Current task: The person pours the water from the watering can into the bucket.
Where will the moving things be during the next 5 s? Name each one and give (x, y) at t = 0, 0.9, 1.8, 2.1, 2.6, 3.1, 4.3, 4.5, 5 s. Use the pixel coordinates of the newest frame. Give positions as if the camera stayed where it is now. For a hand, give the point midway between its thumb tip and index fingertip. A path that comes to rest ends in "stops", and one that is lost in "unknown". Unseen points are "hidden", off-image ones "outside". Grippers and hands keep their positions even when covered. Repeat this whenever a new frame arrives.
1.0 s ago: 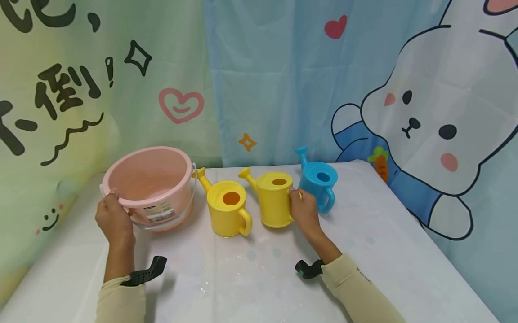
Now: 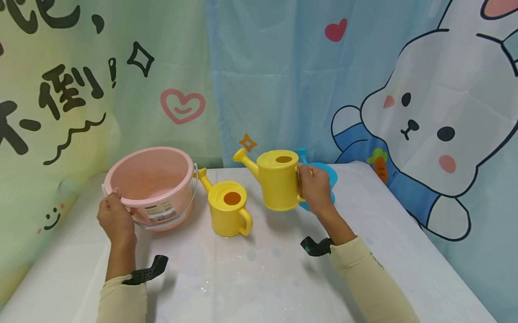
yellow watering can: (278, 180) (252, 175) (234, 177) (228, 176) (222, 174) (220, 173) (216, 171) stops
right hand: (307, 173) (282, 164) (257, 159) (249, 157) (239, 155) (235, 151) (229, 150) stops

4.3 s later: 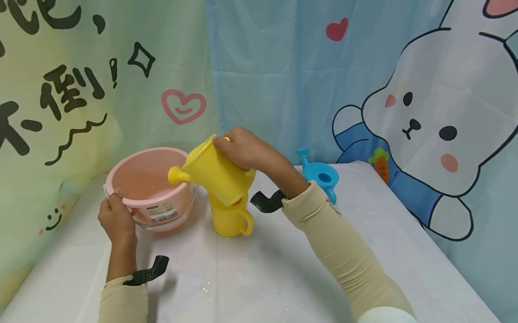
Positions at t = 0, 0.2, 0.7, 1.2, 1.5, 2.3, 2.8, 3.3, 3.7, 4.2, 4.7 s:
right hand: (230, 150) (231, 149) (229, 148) (224, 148) (223, 148) (222, 148) (221, 147) (219, 146) stops

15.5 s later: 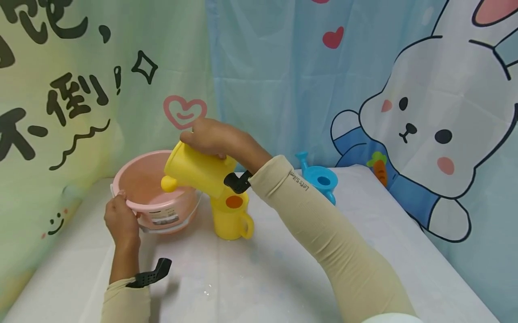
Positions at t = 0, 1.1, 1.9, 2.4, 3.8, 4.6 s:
yellow watering can: (200, 168) (203, 166) (218, 159) (247, 155) (271, 194) (270, 200)
right hand: (201, 144) (214, 146) (244, 151) (274, 153) (294, 188) (290, 202)

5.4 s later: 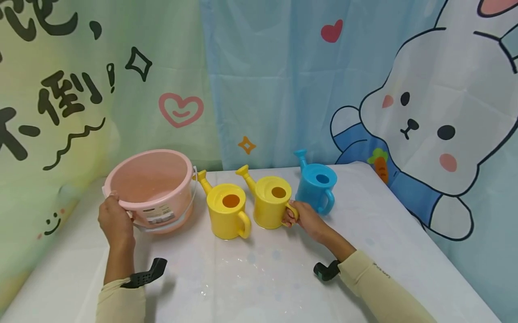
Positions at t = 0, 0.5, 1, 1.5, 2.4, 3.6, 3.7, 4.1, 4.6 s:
blue watering can: (316, 187) (316, 187) (316, 187) (316, 187) (316, 188) (322, 190) (322, 190) (319, 180) (294, 169)
right hand: (295, 207) (294, 206) (309, 199) (351, 188) (327, 197) (345, 191) (346, 190) (347, 180) (329, 167)

